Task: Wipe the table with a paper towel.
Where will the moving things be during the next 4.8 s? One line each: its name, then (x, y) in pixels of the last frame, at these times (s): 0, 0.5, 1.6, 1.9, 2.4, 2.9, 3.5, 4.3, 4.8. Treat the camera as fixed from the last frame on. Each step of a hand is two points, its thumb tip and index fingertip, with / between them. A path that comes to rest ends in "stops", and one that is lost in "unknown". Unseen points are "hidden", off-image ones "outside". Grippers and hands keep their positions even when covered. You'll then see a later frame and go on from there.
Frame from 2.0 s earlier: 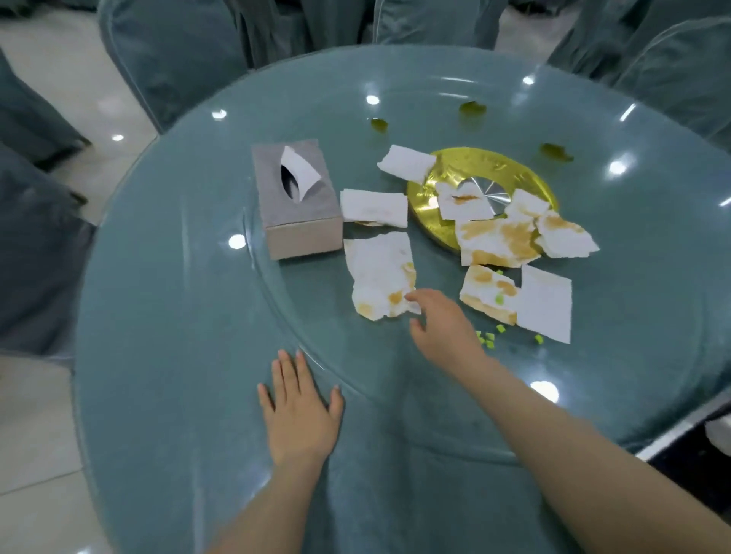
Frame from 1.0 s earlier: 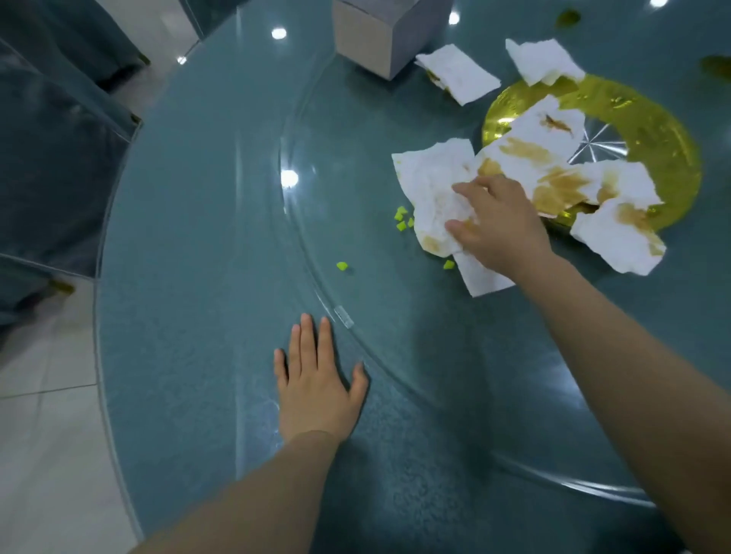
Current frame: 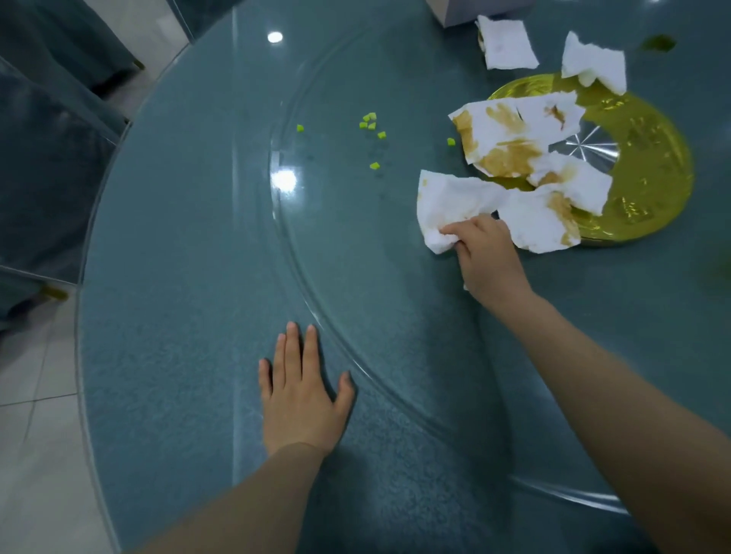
glass turntable with gold hub: (583, 146) (583, 146) (583, 146) (583, 146) (597, 154) (589, 151) (587, 148) (593, 143) (587, 145)
bunch of stained paper napkins: (459, 209) (523, 169) (489, 340) (615, 372) outside outside outside (724, 212) (659, 219)
left hand: (344, 365)/(304, 320) (346, 369)/(307, 321) (342, 368)/(302, 325) (338, 361)/(293, 318) (448, 440)/(438, 362) (408, 336)/(382, 275) (379, 310)/(345, 255) (409, 288)/(375, 240) (503, 277)/(484, 224)
right hand: (463, 239)/(449, 230) (484, 216)/(507, 182) (523, 377)/(495, 358) (607, 408)/(584, 389) outside outside outside (725, 250)/(713, 229) (673, 257)/(655, 241)

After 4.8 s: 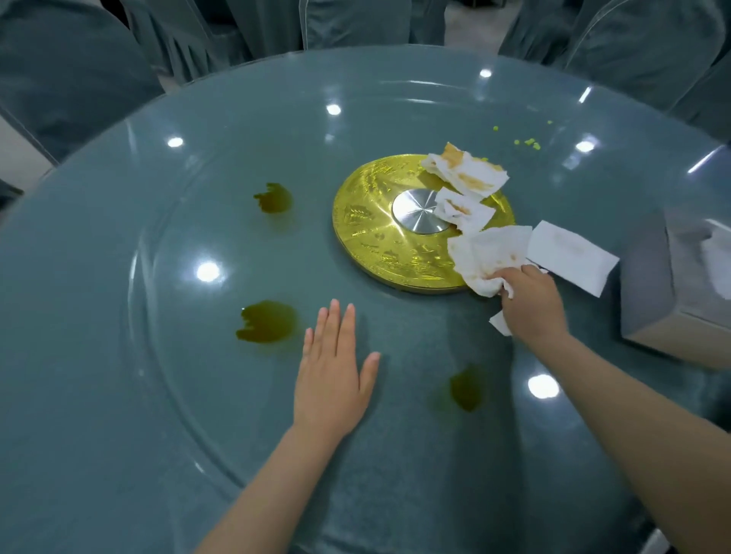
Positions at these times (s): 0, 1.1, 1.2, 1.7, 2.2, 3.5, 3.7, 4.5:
bunch of stained paper napkins: (491, 260) (468, 196) (474, 200) (479, 209) (467, 216) outside hidden outside
left hand: (374, 347)/(344, 301) (421, 258)/(382, 228) (417, 260)/(380, 224) (382, 239)/(373, 210) (371, 243)/(374, 223) (557, 357)/(600, 308) (704, 424)/outside outside
right hand: (513, 289)/(498, 278) (441, 228)/(460, 196) (439, 238)/(462, 199) (450, 229)/(466, 215) (442, 235)/(448, 219) outside outside outside

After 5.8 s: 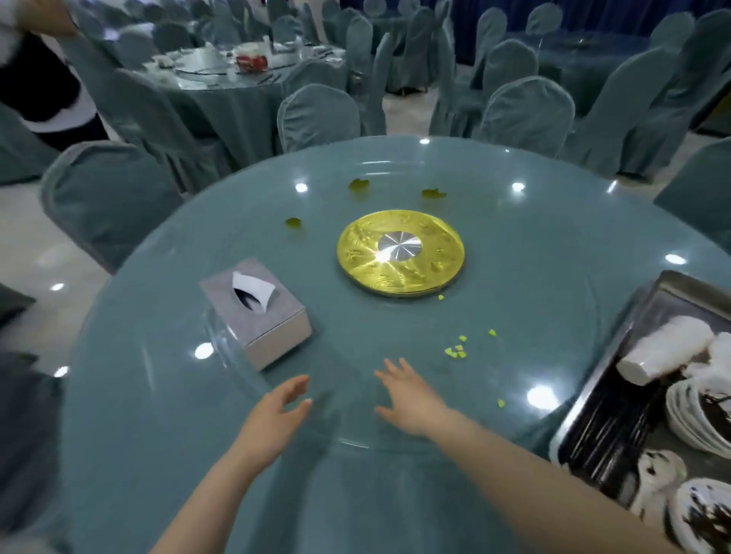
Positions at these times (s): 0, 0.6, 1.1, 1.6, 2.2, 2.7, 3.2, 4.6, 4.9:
white paper towel: (254, 288) (254, 288) (244, 279) (266, 260) (480, 291) (526, 318) (483, 326) (436, 353) (475, 380)
small green food scraps: (457, 351) (457, 351) (457, 351) (457, 351) (457, 351) (457, 351) (457, 351) (402, 384) hidden
left hand: (309, 401)/(308, 377) (277, 458)/(216, 415) (276, 461)/(216, 416) (267, 458)/(215, 418) (324, 400)/(288, 366) (414, 403)/(358, 374) (402, 408)/(348, 372) (363, 397)/(316, 360) (393, 408)/(341, 372)
right hand: (375, 406)/(378, 366) (345, 366)/(348, 355) (245, 286)/(254, 286) (292, 247)/(297, 248) (506, 276)/(506, 277) (501, 324)/(495, 309) (471, 329)/(475, 335) (408, 367)/(409, 371) (445, 392)/(431, 390)

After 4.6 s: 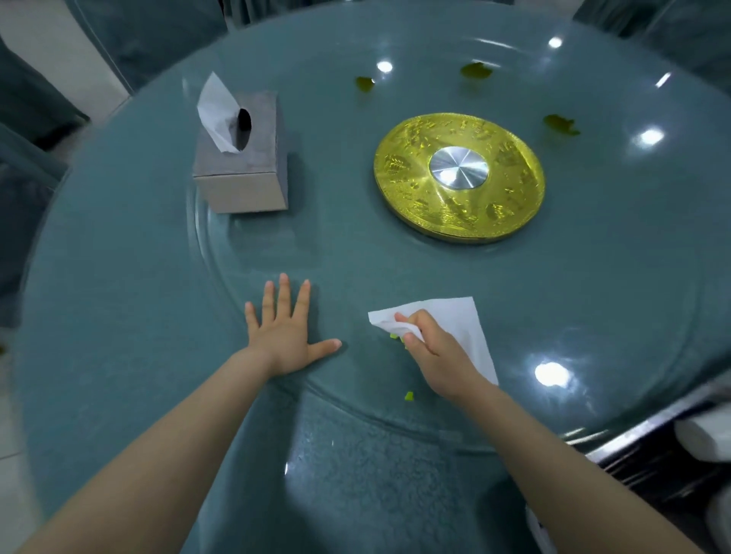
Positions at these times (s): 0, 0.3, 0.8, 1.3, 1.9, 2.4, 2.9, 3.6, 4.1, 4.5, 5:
white paper towel: (445, 329) (480, 378) (484, 412) (461, 401) (426, 383) (574, 395) outside (652, 551) stops
white paper towel: (218, 112) (218, 112) (218, 112) (218, 112) (218, 112) (218, 112) (218, 112) (218, 112) (218, 112) (218, 112) (340, 301)
left hand: (341, 342)/(304, 281) (371, 368)/(327, 304) (405, 389)/(350, 322) (385, 382)/(338, 313) (362, 370)/(322, 300) (380, 377)/(335, 313) (438, 395)/(380, 339) (458, 432)/(436, 382) (314, 367)/(314, 320) (222, 341)/(217, 293) (262, 360)/(260, 309)
right hand: (405, 331)/(402, 338) (437, 378)/(422, 368) (454, 431)/(462, 379) (440, 384)/(459, 388) (427, 355)/(439, 375) (606, 373)/(619, 419) outside (715, 502)/(696, 527) (462, 368)/(453, 369) (304, 308)/(328, 280) (367, 331)/(365, 315)

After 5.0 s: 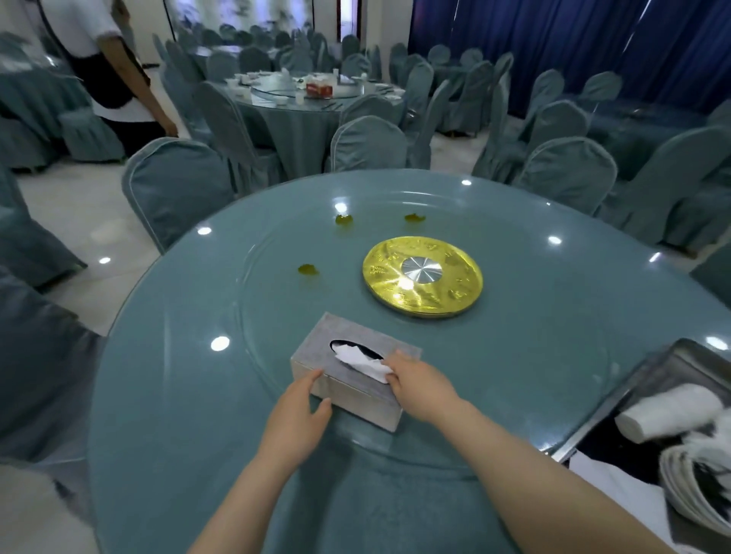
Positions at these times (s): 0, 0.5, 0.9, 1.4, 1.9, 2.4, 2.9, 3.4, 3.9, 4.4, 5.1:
white paper towel: (363, 362) (503, 377) (570, 373) (495, 388) (480, 429) (524, 418) (502, 401) (488, 335) (430, 332) (421, 354) (473, 375)
left hand: (326, 396)/(318, 363) (377, 418)/(366, 382) (382, 419)/(370, 385) (360, 417)/(351, 388) (365, 400)/(335, 365) (406, 427)/(358, 379) (388, 410)/(342, 371) (426, 408)/(371, 365) (404, 409)/(355, 358) (385, 403)/(343, 350) (432, 424)/(378, 369)
right hand: (390, 372)/(385, 365) (503, 387)/(513, 392) (549, 376)/(555, 391) (486, 393)/(499, 369) (493, 422)/(504, 389) (502, 426)/(500, 402) (504, 399)/(503, 398) (499, 357)/(498, 358) (424, 349)/(423, 353) (422, 378)/(426, 382) (460, 396)/(462, 378)

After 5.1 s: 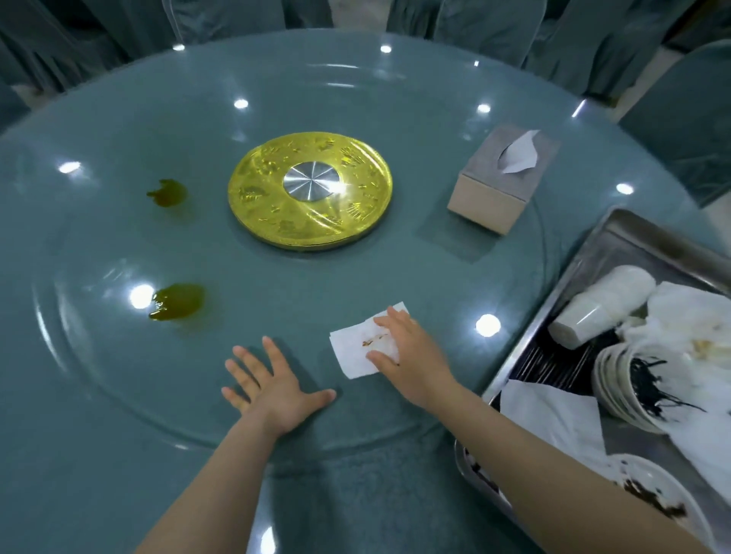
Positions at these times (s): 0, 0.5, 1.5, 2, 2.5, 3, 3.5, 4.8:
white paper towel: (368, 342) (353, 362) (349, 366) (423, 342) (464, 307) (335, 311) (319, 322) (294, 368)
left hand: (340, 391)/(262, 338) (332, 394)/(259, 337) (327, 389)/(257, 337) (316, 389)/(304, 345) (227, 368)/(195, 338) (251, 376)/(222, 348) (256, 379)/(224, 351) (246, 373)/(216, 342)
right hand: (369, 351)/(371, 323) (361, 372)/(325, 344) (353, 378)/(326, 354) (423, 350)/(397, 331) (468, 303)/(462, 291) (336, 310)/(329, 284) (314, 337)/(299, 318) (314, 385)/(300, 369)

